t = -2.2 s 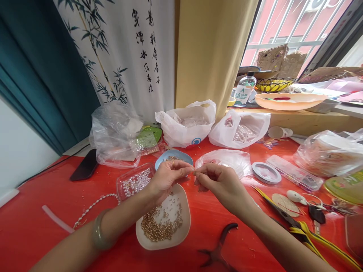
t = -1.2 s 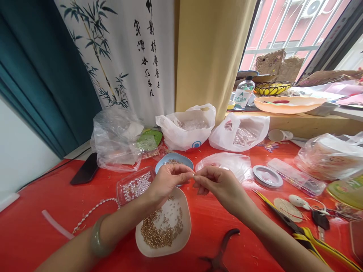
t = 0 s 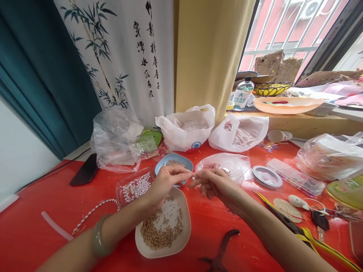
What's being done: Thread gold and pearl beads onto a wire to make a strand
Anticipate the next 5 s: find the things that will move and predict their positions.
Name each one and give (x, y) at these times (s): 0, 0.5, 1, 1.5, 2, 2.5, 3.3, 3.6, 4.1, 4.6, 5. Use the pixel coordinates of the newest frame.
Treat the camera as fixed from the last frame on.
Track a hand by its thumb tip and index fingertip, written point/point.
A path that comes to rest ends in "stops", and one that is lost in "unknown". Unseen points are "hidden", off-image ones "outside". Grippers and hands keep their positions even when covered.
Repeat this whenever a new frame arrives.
thin beading wire strand: (193, 177) (200, 196) (201, 207) (199, 208) (197, 208) (196, 208) (195, 208) (196, 208) (194, 213) (193, 222) (194, 225)
left hand: (192, 173)/(194, 176) (202, 192)/(204, 195) (201, 206)/(202, 208) (191, 193)/(196, 192) (168, 183)/(169, 183) (158, 199)/(160, 202) (141, 179)/(144, 180) (144, 178)/(147, 180) (163, 193)/(167, 198) (174, 201)/(176, 208) (174, 197)/(176, 202)
right hand: (198, 175)/(191, 178) (192, 181)/(192, 184) (235, 143)/(234, 141) (227, 149)/(225, 148) (225, 149)/(223, 148) (223, 153)/(222, 148) (217, 157)/(217, 157) (218, 156)/(216, 158) (213, 160)/(212, 161) (208, 164)/(207, 166) (205, 168)/(204, 170)

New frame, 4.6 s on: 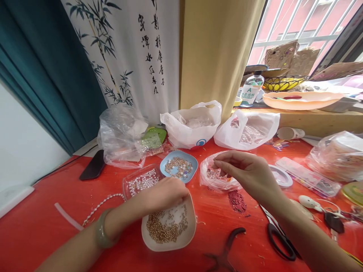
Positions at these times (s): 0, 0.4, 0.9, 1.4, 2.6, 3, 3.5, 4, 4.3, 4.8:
thin beading wire strand: (199, 219) (200, 222) (196, 181) (195, 182) (195, 184) (194, 185) (194, 184) (194, 184) (194, 183) (192, 179)
left hand: (179, 197)/(181, 205) (179, 194)/(181, 199) (193, 177)/(189, 173) (192, 177)/(191, 174) (194, 186)/(192, 180) (194, 185)/(192, 181) (194, 184)/(192, 180) (193, 184)/(192, 179) (194, 184)/(191, 178) (193, 178)/(191, 173)
right hand: (215, 162)/(213, 164) (211, 166)/(210, 168) (203, 180)/(200, 186) (202, 185)/(202, 191) (203, 188)/(204, 194) (203, 188)/(203, 195) (202, 188)/(203, 193) (202, 187)/(203, 194) (200, 186)/(200, 192) (192, 178)/(193, 185)

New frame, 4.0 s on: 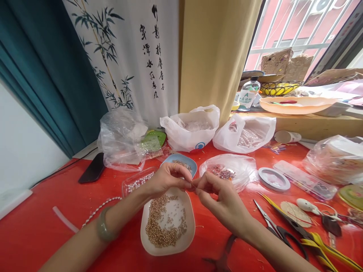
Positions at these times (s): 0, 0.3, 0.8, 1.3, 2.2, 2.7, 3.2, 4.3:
thin beading wire strand: (193, 187) (193, 186) (191, 182) (195, 177) (204, 198) (207, 204) (195, 179) (197, 180)
left hand: (192, 187)/(191, 182) (193, 187)/(190, 181) (192, 181)/(190, 176) (194, 177)/(193, 176) (206, 201)/(206, 200) (207, 204)/(205, 201) (195, 176)/(193, 173) (196, 179)/(198, 176)
right hand: (201, 190)/(202, 197) (199, 189)/(199, 195) (190, 181)/(192, 188) (194, 178)/(194, 173) (205, 188)/(206, 197) (278, 130)/(279, 127) (195, 179)/(193, 186) (198, 177)/(203, 177)

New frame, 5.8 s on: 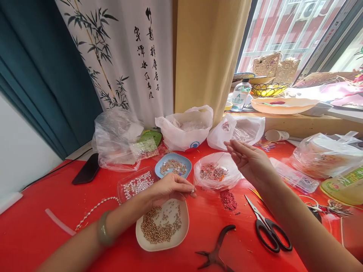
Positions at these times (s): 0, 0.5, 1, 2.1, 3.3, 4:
thin beading wire strand: (195, 188) (193, 186) (210, 162) (192, 175) (186, 188) (185, 181)
white pearl bead: hidden hidden hidden (176, 167) (183, 174) (185, 178)
left hand: (196, 189)/(195, 191) (189, 186)/(191, 185) (146, 174)/(152, 175) (174, 168)/(174, 167) (183, 176)/(182, 171) (185, 178)/(184, 176)
right hand: (232, 142)/(231, 141) (242, 136)/(240, 136) (212, 155)/(210, 156) (193, 169)/(194, 178) (188, 187)/(191, 195) (183, 183)/(185, 188)

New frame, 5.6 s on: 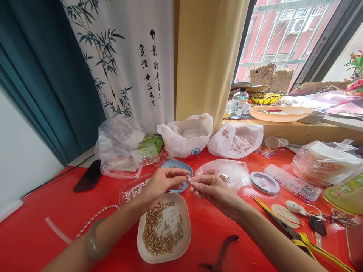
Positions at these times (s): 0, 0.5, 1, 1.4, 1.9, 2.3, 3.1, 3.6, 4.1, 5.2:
thin beading wire strand: (189, 181) (189, 186) (216, 221) (220, 233) (216, 210) (212, 192) (217, 186) (207, 193) hidden (222, 161)
white pearl bead: (189, 181) (202, 201) (217, 223) (224, 241) hidden hidden hidden hidden hidden hidden
left hand: (186, 177)/(188, 173) (189, 183)/(187, 184) (203, 199)/(198, 200) (213, 198)/(207, 198) (215, 188)/(212, 186) (209, 194)/(210, 186) (212, 202)/(216, 184) (203, 194)/(205, 186) (167, 198)/(169, 203) (183, 183)/(183, 181)
right hand: (193, 184)/(188, 184) (189, 185)/(186, 187) (230, 226)/(225, 219) outside/(339, 228) (211, 166)/(206, 169) (232, 148)/(226, 148) (241, 144)/(236, 143) (248, 141)/(244, 138) (239, 148)/(236, 151) (225, 157)/(222, 160)

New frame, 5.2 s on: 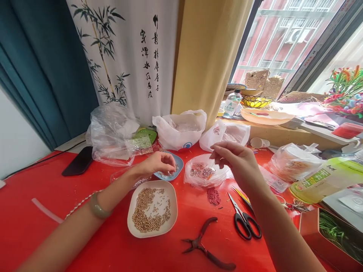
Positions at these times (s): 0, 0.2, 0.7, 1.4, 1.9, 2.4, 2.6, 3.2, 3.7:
thin beading wire strand: (211, 151) (196, 160) (194, 172) (188, 174) (188, 174) (182, 168) (182, 164) (187, 158) (190, 155)
small gold bead: (175, 169) (177, 163) (177, 157) (177, 157) (177, 156) (179, 156) hidden hidden hidden
left hand: (174, 170)/(174, 169) (177, 163)/(176, 162) (175, 157)/(175, 154) (176, 155)/(176, 154) (176, 155)/(175, 153) (175, 156)/(176, 153) (173, 159)/(176, 149) (153, 191)/(155, 197) (151, 192)/(150, 194)
right hand: (214, 148)/(211, 151) (200, 159)/(199, 164) (199, 171)/(198, 178) (195, 174)/(193, 180) (195, 175)/(194, 180) (186, 169)/(185, 175) (183, 165)/(183, 170) (188, 158)/(185, 162) (192, 157)/(190, 155)

